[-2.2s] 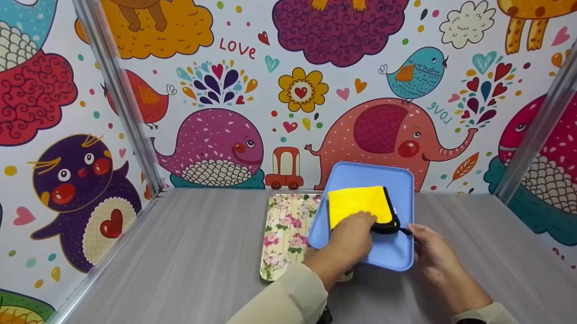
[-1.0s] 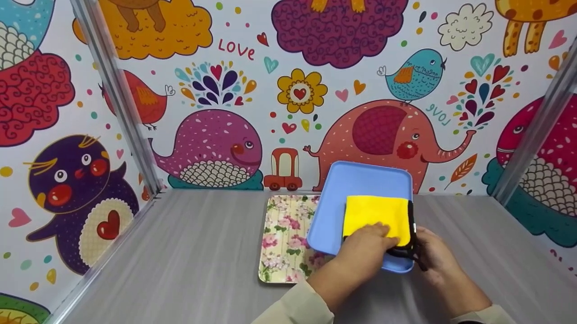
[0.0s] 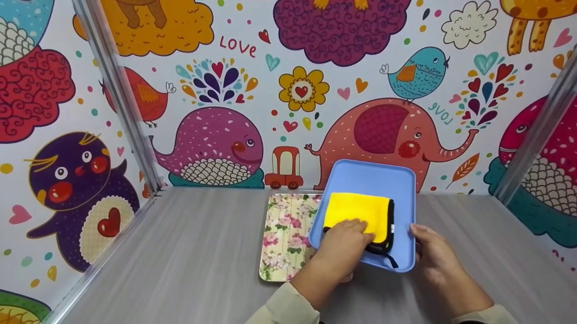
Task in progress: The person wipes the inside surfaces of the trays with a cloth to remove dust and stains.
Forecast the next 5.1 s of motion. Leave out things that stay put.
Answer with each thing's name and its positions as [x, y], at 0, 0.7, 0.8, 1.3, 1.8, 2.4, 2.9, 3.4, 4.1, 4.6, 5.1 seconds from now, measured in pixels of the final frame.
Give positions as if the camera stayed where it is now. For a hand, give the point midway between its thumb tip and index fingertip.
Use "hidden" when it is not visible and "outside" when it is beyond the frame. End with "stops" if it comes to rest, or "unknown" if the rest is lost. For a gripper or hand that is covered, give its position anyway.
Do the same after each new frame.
yellow cloth with black trim: [359, 219] [348, 214] [348, 214] [349, 216] [358, 223] [374, 233] [378, 235] [378, 232] [376, 213] [356, 200] [342, 189]
left hand: [367, 249] [357, 247] [356, 246] [356, 247] [367, 254] [386, 260] [392, 264] [391, 260] [378, 246] [360, 227] [342, 215]

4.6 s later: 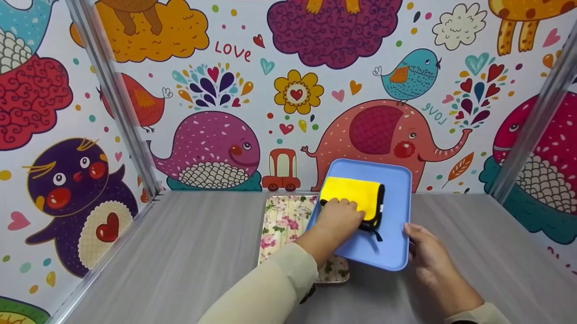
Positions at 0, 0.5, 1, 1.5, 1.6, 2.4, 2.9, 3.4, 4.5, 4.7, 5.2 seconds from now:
blue plastic tray: [362, 213] [359, 215] [353, 216] [350, 220] [350, 221] [348, 222] [349, 221] stops
yellow cloth with black trim: [352, 201] [338, 190] [328, 181] [339, 178] [341, 179] [360, 185] [364, 193] [347, 191] [333, 189] [335, 192] [347, 197]
left hand: [356, 227] [339, 216] [334, 201] [345, 195] [348, 196] [367, 204] [369, 214] [354, 212] [339, 209] [340, 212] [351, 215]
right hand: [402, 229] [401, 230] [397, 231] [391, 232] stops

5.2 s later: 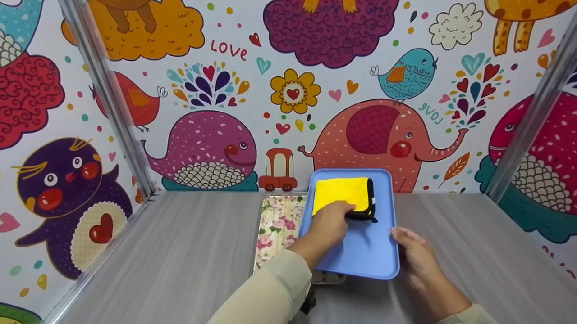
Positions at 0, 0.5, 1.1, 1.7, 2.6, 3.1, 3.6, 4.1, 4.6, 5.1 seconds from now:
yellow cloth with black trim: [343, 197] [358, 201] [357, 204] [337, 202] [339, 204] [352, 210] [358, 214] [349, 210] [340, 209] [348, 213]
left hand: [348, 215] [364, 221] [366, 226] [344, 223] [345, 227] [358, 233] [365, 240] [356, 239] [347, 233] [357, 238]
right hand: [389, 234] [389, 235] [389, 232] [390, 231] [393, 231] [392, 230] [392, 231] [396, 229] stops

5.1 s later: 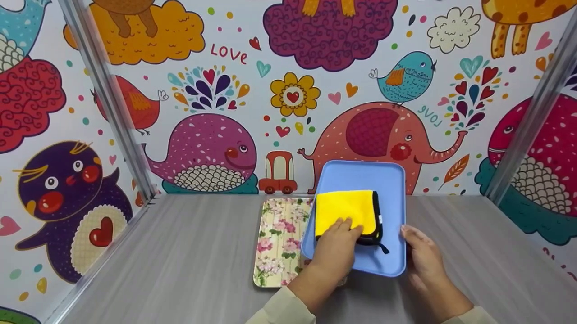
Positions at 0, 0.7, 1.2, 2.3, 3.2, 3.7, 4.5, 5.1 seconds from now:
blue plastic tray: [358, 217] [358, 217] [358, 216] [364, 215] [370, 212] [371, 216] [377, 217] [386, 223]
yellow cloth with black trim: [348, 215] [366, 225] [363, 224] [348, 218] [365, 232] [372, 239] [380, 250] [346, 240]
left hand: [358, 240] [374, 252] [371, 252] [357, 246] [377, 260] [383, 267] [383, 265] [329, 241]
right hand: [400, 231] [400, 231] [401, 231] [406, 228] [410, 226] [412, 227] [419, 227] [427, 232]

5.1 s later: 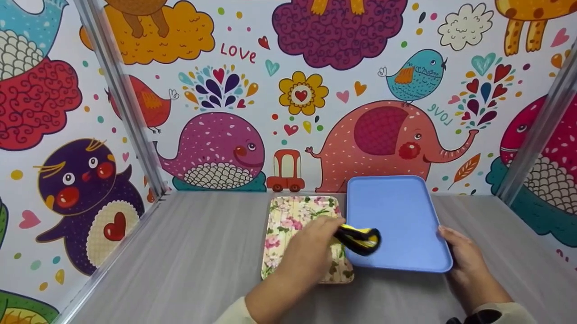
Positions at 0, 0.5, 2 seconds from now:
blue plastic tray: [394, 222] [396, 227] [394, 237]
yellow cloth with black trim: [353, 238] [285, 220] [229, 242]
left hand: [336, 239] [271, 221] [228, 260]
right hand: [436, 231] [439, 235] [432, 248]

